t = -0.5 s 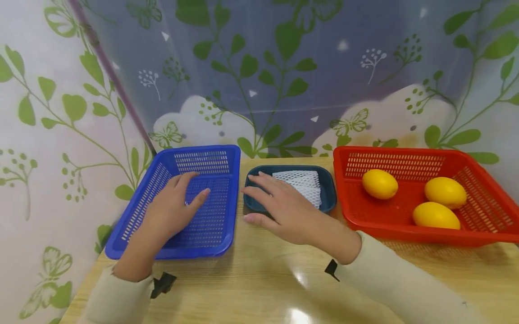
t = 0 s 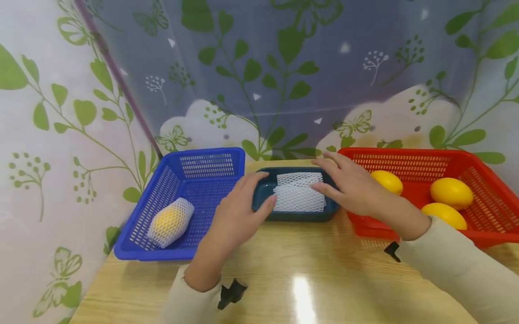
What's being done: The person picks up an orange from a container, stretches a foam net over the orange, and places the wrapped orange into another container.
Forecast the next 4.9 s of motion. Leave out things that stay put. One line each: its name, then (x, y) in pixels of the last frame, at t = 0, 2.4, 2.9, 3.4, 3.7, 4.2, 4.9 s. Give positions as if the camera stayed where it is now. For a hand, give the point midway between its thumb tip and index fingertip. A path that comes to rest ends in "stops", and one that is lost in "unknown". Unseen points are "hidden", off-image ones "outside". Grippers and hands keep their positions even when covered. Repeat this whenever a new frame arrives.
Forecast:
yellow orange: (452, 193) hidden (437, 187) (433, 162) (410, 162) (355, 177) (309, 218)

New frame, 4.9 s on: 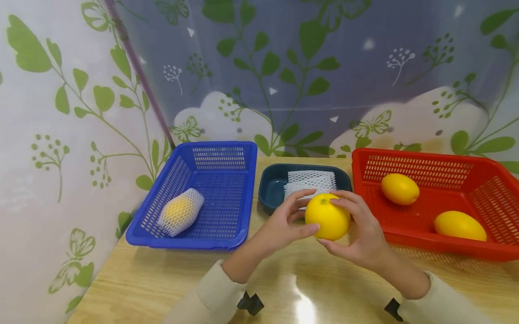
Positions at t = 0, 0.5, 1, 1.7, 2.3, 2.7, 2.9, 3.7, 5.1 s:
yellow orange: (327, 217) (321, 224) (315, 228) (310, 247) (307, 253) (306, 253) (305, 253) (303, 256) (302, 256)
left hand: (315, 205) (313, 213) (309, 218) (306, 237) (302, 244) (301, 244) stops
right hand: (325, 218) (318, 224) (320, 216) (310, 240) (307, 246) (305, 246) (305, 246) (313, 186) (316, 192)

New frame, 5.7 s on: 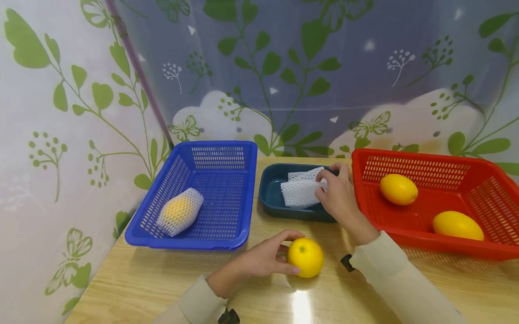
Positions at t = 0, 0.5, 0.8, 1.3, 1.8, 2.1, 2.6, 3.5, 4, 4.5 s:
white foam net: (306, 192) (305, 189) (309, 194) (312, 198) (313, 208) (315, 237) (295, 261) (308, 232) (307, 246) (308, 253)
left hand: (301, 248) (299, 243) (291, 225) (287, 198) (283, 201) (289, 208) (298, 226) (287, 218) (286, 243) (287, 251)
right hand: (316, 184) (319, 185) (326, 190) (329, 200) (348, 184) (328, 188) (310, 215) (313, 217) (318, 232) (318, 242)

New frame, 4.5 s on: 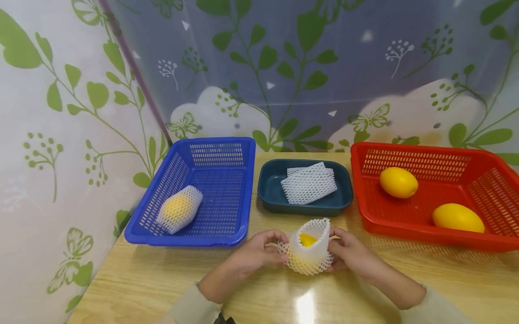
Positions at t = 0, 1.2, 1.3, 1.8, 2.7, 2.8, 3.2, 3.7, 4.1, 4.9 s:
yellow orange: (307, 253) (306, 247) (307, 241) (309, 209) (308, 198) (307, 198) (306, 197) (313, 196) (310, 199) (309, 201)
white foam net: (308, 248) (306, 240) (307, 234) (310, 202) (311, 192) (310, 191) (309, 190) (314, 193) (310, 199) (310, 201)
left hand: (287, 246) (289, 234) (290, 227) (293, 195) (291, 187) stops
right hand: (318, 237) (314, 230) (314, 223) (317, 195) (317, 187) (316, 186) (317, 185) (320, 181) (317, 186) (317, 187)

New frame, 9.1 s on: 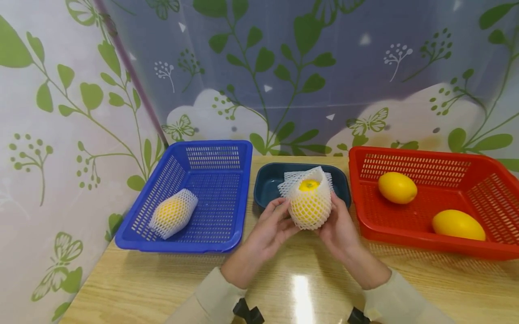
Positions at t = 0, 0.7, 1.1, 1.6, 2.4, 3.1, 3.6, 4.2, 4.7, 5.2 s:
yellow orange: (310, 203) (305, 205) (309, 205) (313, 203) (309, 205) (299, 210) (303, 217) (303, 228) (305, 240) (306, 243)
white foam net: (310, 201) (305, 203) (309, 204) (313, 204) (309, 207) (299, 211) (303, 217) (304, 230) (305, 241) (307, 244)
left hand: (287, 198) (284, 195) (287, 199) (289, 199) (291, 192) (292, 198) (296, 201) (296, 212) (293, 223) (295, 224)
right hand: (319, 189) (316, 194) (320, 189) (320, 189) (316, 195) (309, 201) (316, 198) (310, 212) (309, 222) (310, 224)

